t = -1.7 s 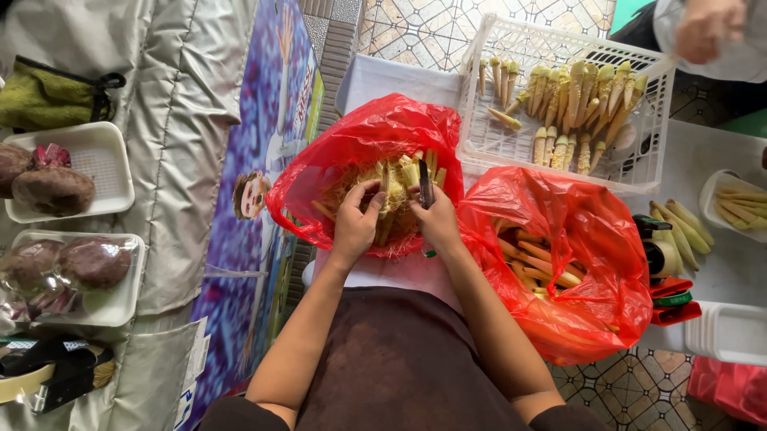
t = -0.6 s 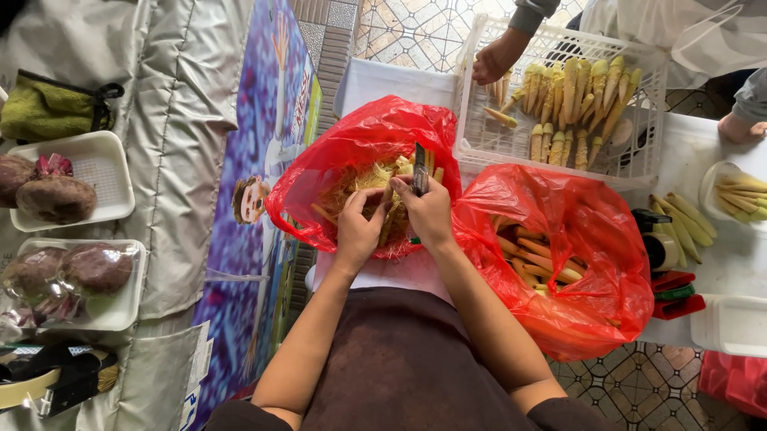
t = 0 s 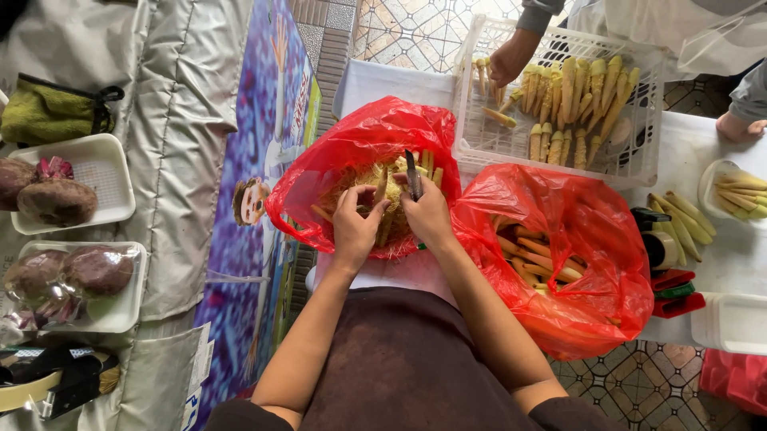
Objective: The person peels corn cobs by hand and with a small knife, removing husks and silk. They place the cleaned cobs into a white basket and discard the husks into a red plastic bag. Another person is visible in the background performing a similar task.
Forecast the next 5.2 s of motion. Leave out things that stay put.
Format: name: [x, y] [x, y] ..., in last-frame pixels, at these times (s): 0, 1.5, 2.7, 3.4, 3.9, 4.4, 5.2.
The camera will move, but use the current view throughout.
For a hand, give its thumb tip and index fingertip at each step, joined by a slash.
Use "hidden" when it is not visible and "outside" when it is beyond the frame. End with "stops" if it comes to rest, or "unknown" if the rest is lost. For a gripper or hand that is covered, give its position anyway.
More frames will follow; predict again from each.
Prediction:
small knife with green handle: [413, 180] [400, 193] [420, 175] [422, 174] [418, 181] [422, 181] [443, 181]
baby corn cob: [381, 192] [357, 191] [380, 194] [377, 189] [380, 190] [391, 194] [407, 189]
left hand: [390, 200]/[373, 189] [369, 198]/[350, 190] [387, 203]/[372, 194] [384, 202]/[369, 191] [389, 200]/[373, 191] [381, 190]/[376, 176] [352, 217]/[363, 181]
right hand: [400, 196]/[392, 177] [394, 215]/[391, 188] [393, 181]/[403, 164] [394, 182]/[407, 159] [386, 191]/[400, 163] [391, 196]/[400, 170] [410, 190]/[424, 165]

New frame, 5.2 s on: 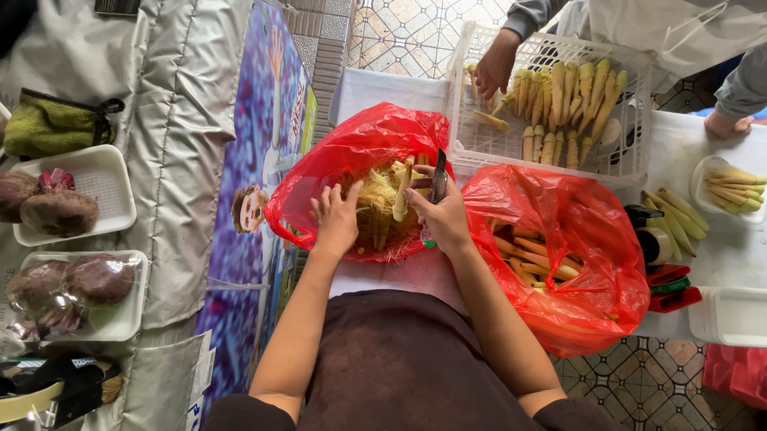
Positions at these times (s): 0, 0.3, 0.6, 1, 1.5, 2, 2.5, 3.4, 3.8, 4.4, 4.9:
small knife with green handle: [437, 182] [436, 184] [439, 184] [436, 192] [434, 196] [429, 195] [452, 192] [444, 197] stops
baby corn cob: [403, 192] [402, 191] [403, 195] [405, 204] [404, 205] [400, 204] [416, 199] [412, 205] stops
left hand: [350, 221]/[359, 186] [392, 208]/[392, 196] [382, 202]/[382, 197] [346, 195]/[342, 197] [382, 193]/[376, 185] [396, 188]/[398, 183] [340, 198]/[354, 179] [375, 188]/[377, 183] [409, 194]/[406, 189] [371, 190]/[368, 188] [397, 195]/[398, 188]
right hand: [405, 192]/[419, 168] [404, 193]/[417, 169] [406, 195]/[419, 170] [405, 206]/[417, 178] [405, 208]/[415, 179] [399, 209]/[408, 180] [420, 199]/[433, 176] [413, 207]/[426, 179] [408, 213]/[419, 183] [416, 209]/[430, 180] [414, 210]/[426, 179]

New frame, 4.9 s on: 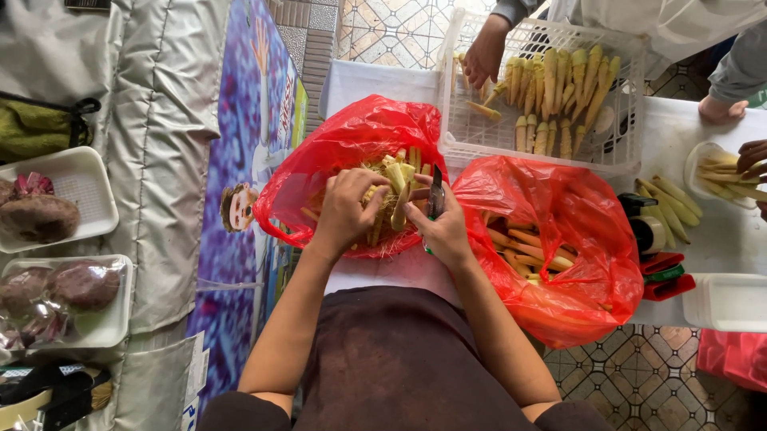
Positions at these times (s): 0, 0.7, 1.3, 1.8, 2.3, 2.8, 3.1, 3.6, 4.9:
small knife with green handle: [435, 196] [447, 200] [458, 199] [450, 202] [442, 207] [443, 205] [443, 204] [447, 205] [413, 205]
baby corn cob: [401, 204] [409, 208] [433, 194] [433, 196] [425, 202] [424, 203] [421, 203] [423, 202] [341, 198]
left hand: [388, 191]/[389, 184] [353, 209]/[353, 199] [359, 204]/[359, 198] [341, 203]/[353, 196] [387, 197]/[425, 174] [374, 198]/[369, 193] [359, 193]/[352, 196] [351, 199]/[360, 190] [346, 215]/[340, 207]
right hand: [405, 206]/[417, 174] [415, 205]/[431, 175] [447, 183]/[445, 173] [446, 185]/[436, 182] [429, 183]/[421, 168] [430, 189]/[426, 177] [429, 191]/[432, 177] [429, 191]/[435, 177] [393, 209]/[405, 203]

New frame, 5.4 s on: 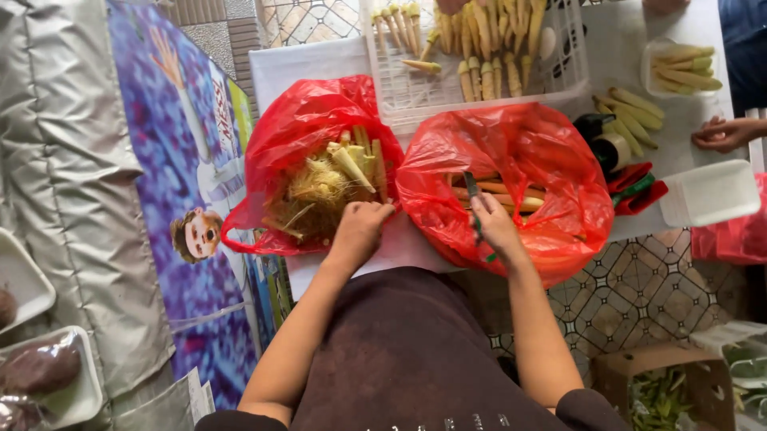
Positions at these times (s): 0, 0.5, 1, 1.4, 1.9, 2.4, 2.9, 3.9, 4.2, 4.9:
small knife with green handle: [476, 206] [509, 197] [508, 183] [478, 185] [455, 166] [450, 172] [470, 183] [487, 195] [525, 195] [431, 200]
baby corn cob in green husk: hidden hidden hidden hidden hidden hidden hidden [460, 187] [497, 178] [382, 205]
red plastic bag of husks and silk: [319, 168] [319, 168] [319, 168] [319, 168] [325, 176] stops
red plastic bag of unpeeled corn: [505, 192] [522, 191] [514, 202] [510, 199] [505, 204] stops
left hand: [381, 221]/[391, 213] [447, 196]/[459, 192] [441, 170]/[467, 148] [359, 209]/[352, 186] [250, 231]/[246, 235] [295, 234]/[307, 232] [307, 257]/[271, 251] [454, 220]/[453, 205] [437, 213]/[434, 199] [372, 190]/[375, 177]
right hand: [472, 199]/[467, 199] [500, 206]/[508, 197] [498, 195]/[511, 177] [466, 189]/[469, 177] [442, 175]/[446, 153] [441, 179]/[444, 165] [459, 183]/[460, 169] [462, 186]/[466, 192] [494, 183]/[510, 175] [428, 219]/[418, 182]

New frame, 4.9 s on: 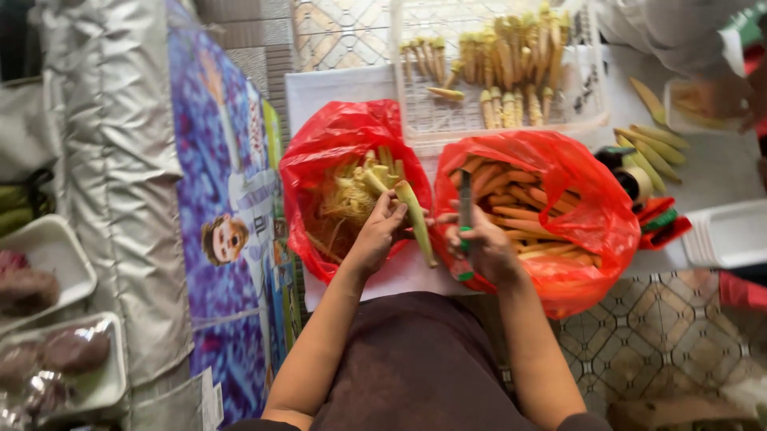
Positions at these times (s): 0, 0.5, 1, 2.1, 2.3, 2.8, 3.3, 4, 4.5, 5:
small knife with green handle: [465, 218] [409, 236] [384, 236] stops
baby corn cob in green husk: [416, 220] [361, 228] [355, 233] [366, 233] [366, 234] [368, 237] [368, 237] [364, 240] stops
left hand: [406, 205]/[410, 192] [362, 224]/[373, 226] [360, 233]/[363, 225] [374, 234]/[372, 229] [374, 237]/[370, 230] [378, 241]/[370, 230] [378, 239]/[372, 221] [377, 243]/[377, 229] [377, 246]/[376, 234] [377, 253]/[364, 226]
right hand: [462, 237]/[452, 199] [413, 248]/[399, 224] [386, 241]/[382, 227] [387, 237]/[395, 248] [383, 238]/[381, 227] [381, 235]/[371, 219] [386, 237]/[378, 223] [390, 237]/[378, 222] [388, 241]/[381, 225] [381, 238]/[375, 225]

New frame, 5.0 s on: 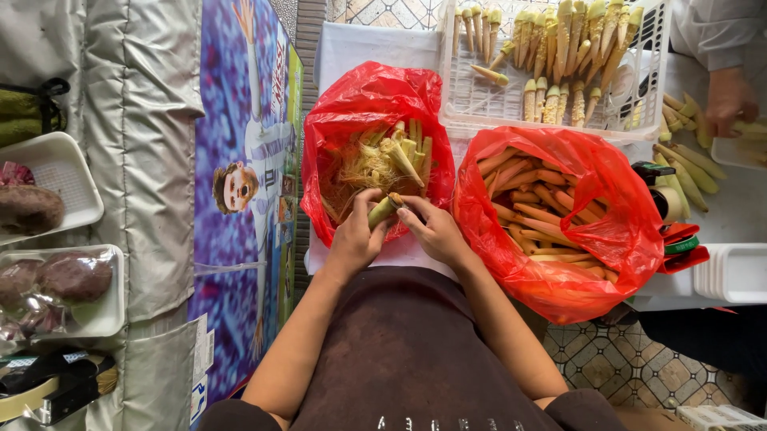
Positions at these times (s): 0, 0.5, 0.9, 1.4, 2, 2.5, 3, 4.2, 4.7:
small knife with green handle: [405, 210] [399, 205] [423, 219] [423, 189] [429, 179] [419, 176] [417, 187] [408, 214] [408, 215]
baby corn cob in green husk: [381, 212] [376, 203] [380, 202] [387, 199] [397, 214] [389, 208] [383, 206] [390, 204] [391, 204]
left hand: [390, 223]/[380, 192] [381, 210]/[379, 191] [391, 200]/[389, 193] [392, 194]/[395, 190] [406, 212]/[408, 210] [386, 197]/[400, 197] [382, 198]/[391, 193] [389, 205]/[393, 203] [389, 205]/[394, 201]
right hand: [397, 208]/[393, 193] [400, 214]/[401, 200] [421, 219]/[417, 213] [404, 200]/[404, 187] [407, 187]/[410, 175] [411, 181]/[414, 173] [393, 197]/[398, 182] [408, 205]/[404, 194] [406, 212]/[402, 192]

